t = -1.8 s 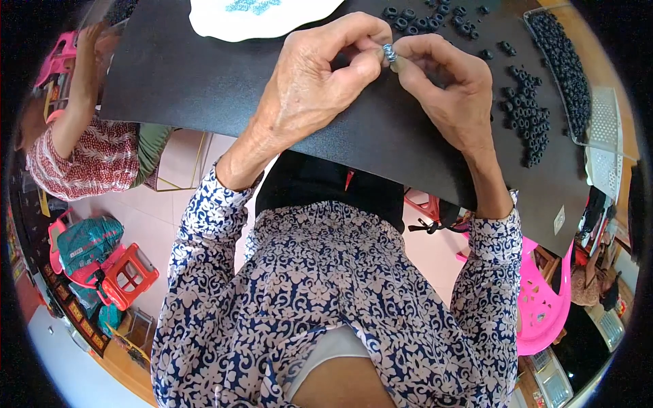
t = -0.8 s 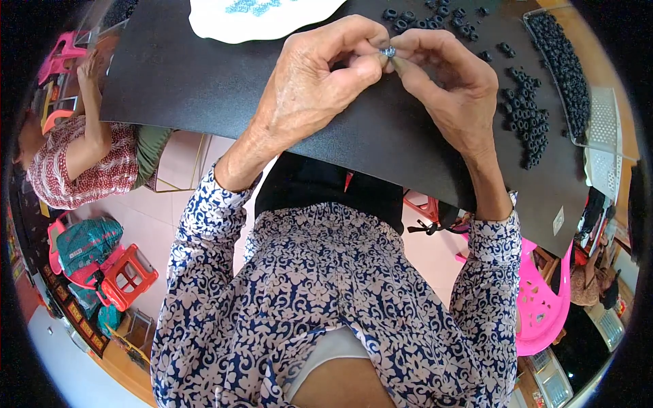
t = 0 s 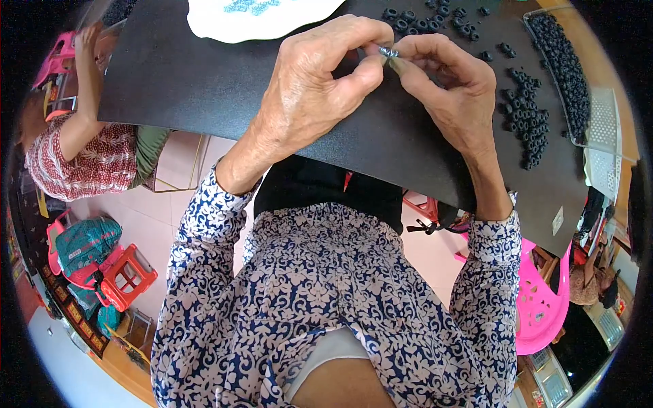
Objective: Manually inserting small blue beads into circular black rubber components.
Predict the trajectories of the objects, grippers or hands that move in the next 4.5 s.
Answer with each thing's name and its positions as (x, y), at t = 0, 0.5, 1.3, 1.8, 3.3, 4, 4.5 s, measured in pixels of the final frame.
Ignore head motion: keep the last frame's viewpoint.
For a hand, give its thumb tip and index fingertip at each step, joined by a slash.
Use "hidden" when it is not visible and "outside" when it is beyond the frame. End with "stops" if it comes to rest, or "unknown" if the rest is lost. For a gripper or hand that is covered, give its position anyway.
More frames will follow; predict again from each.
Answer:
small blue coiled bead: (389, 52) (393, 52) (388, 67) (383, 86) (389, 44) (391, 51) (391, 50)
left hand: (377, 61)/(387, 41) (376, 60)/(387, 43) (382, 51)/(386, 61) (366, 30)/(371, 36) (377, 48)/(380, 50) (380, 53)/(384, 56) (378, 54)/(380, 53)
right hand: (399, 69)/(395, 50) (405, 66)/(400, 56) (407, 71)/(401, 52) (429, 46)/(423, 30) (408, 61)/(403, 37) (405, 62)/(398, 47) (408, 61)/(401, 41)

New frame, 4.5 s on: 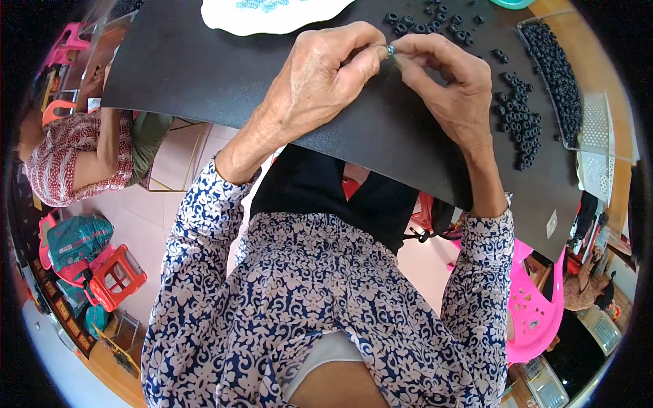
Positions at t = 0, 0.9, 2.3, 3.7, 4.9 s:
small blue coiled bead: (390, 50) (389, 50) (393, 53) (353, 145) (384, 111)
left hand: (377, 52)/(379, 52) (377, 60)/(381, 50) (378, 61)/(383, 50) (366, 219)/(373, 213) (368, 118)/(369, 104)
right hand: (405, 61)/(399, 41) (402, 65)/(398, 44) (405, 58)/(397, 45) (368, 155)/(364, 136) (390, 123)/(396, 110)

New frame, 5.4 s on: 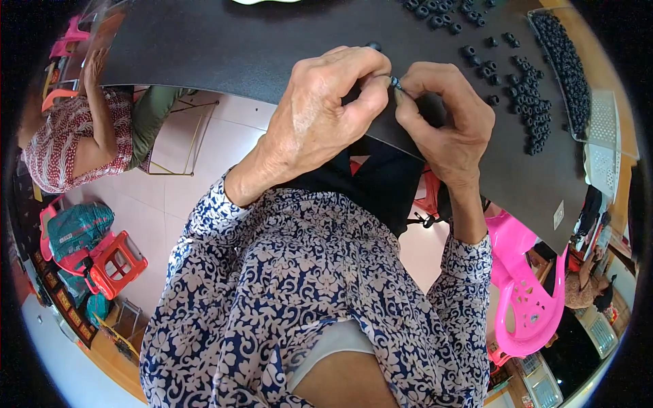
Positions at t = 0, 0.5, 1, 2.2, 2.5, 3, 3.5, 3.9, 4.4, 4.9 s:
left hand: (382, 85)/(382, 72) (377, 86)/(378, 76) (377, 87)/(387, 73) (390, 82)/(396, 70) (384, 80)/(393, 68) (381, 86)/(392, 71) (377, 84)/(389, 70) stops
right hand: (408, 98)/(413, 84) (403, 97)/(410, 88) (406, 96)/(414, 85) (408, 88)/(411, 72) (413, 89)/(412, 71) (404, 90)/(408, 73) (402, 90)/(407, 75) (406, 92)/(409, 79) (405, 91)/(407, 81) (402, 95)/(403, 82)

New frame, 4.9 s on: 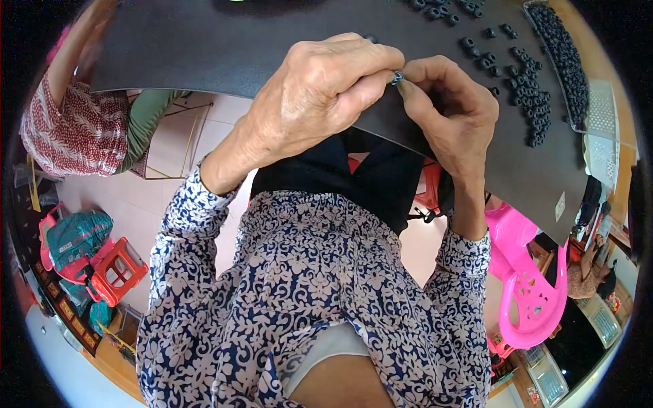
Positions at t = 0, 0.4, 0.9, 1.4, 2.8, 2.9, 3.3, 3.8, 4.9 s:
small blue coiled bead: (396, 78) (395, 81) (353, 136) hidden hidden hidden hidden hidden hidden
left hand: (380, 77)/(391, 61) (382, 83)/(398, 68) (300, 150)/(306, 150) (372, 103)/(381, 86) (322, 110)/(325, 105) (307, 111)/(312, 106) (299, 113)/(304, 108) (327, 137)/(328, 129) (359, 180)/(357, 179)
right hand: (406, 88)/(407, 76) (406, 88)/(406, 77) (449, 105)/(447, 100) (396, 176)/(396, 177) (424, 135)/(413, 132) (427, 138)/(416, 135) (416, 141)/(409, 139) (379, 144)/(379, 142) (389, 145)/(393, 134)

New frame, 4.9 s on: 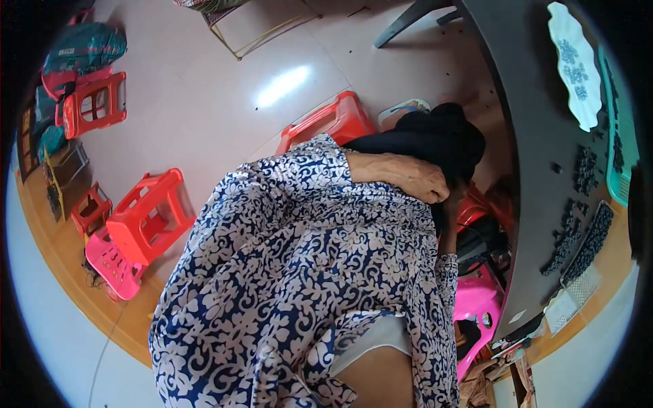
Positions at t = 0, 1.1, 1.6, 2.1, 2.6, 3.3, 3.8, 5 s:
left hand: (435, 203)/(432, 200) (558, 153)/(552, 159) (551, 154)/(551, 157) (545, 157)/(551, 159) (544, 162)/(551, 160) (551, 163)/(558, 159) (555, 163)/(555, 161) (546, 160)/(552, 157)
right hand: (440, 183)/(447, 178) (594, 129)/(595, 116) (591, 95)/(586, 81) (580, 90)/(580, 82) (584, 72)/(583, 64) (591, 85)/(591, 77) (587, 85)/(586, 79) (564, 97)/(583, 73)

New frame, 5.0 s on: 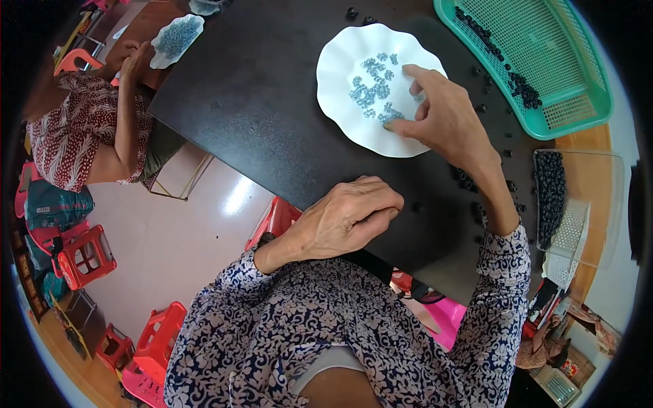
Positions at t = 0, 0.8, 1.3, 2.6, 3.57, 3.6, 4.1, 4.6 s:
white scalloped plate of blue beads: (381, 91) (386, 87) (386, 87) (386, 87) (386, 87) (386, 87) (393, 90) (393, 86)
left hand: (388, 216)/(394, 208) (391, 212)/(398, 202) (387, 218)/(394, 207) (395, 207)/(398, 200) (395, 183)/(395, 183) (396, 184)/(396, 184) (398, 190)/(396, 189) (399, 189)/(398, 188)
right hand: (399, 119)/(408, 69) (383, 89)/(373, 73) (405, 102)/(404, 94) (406, 170)/(404, 161) (434, 195)/(434, 190) (435, 194)/(435, 190) (427, 148)/(431, 126) (416, 142)/(416, 125)

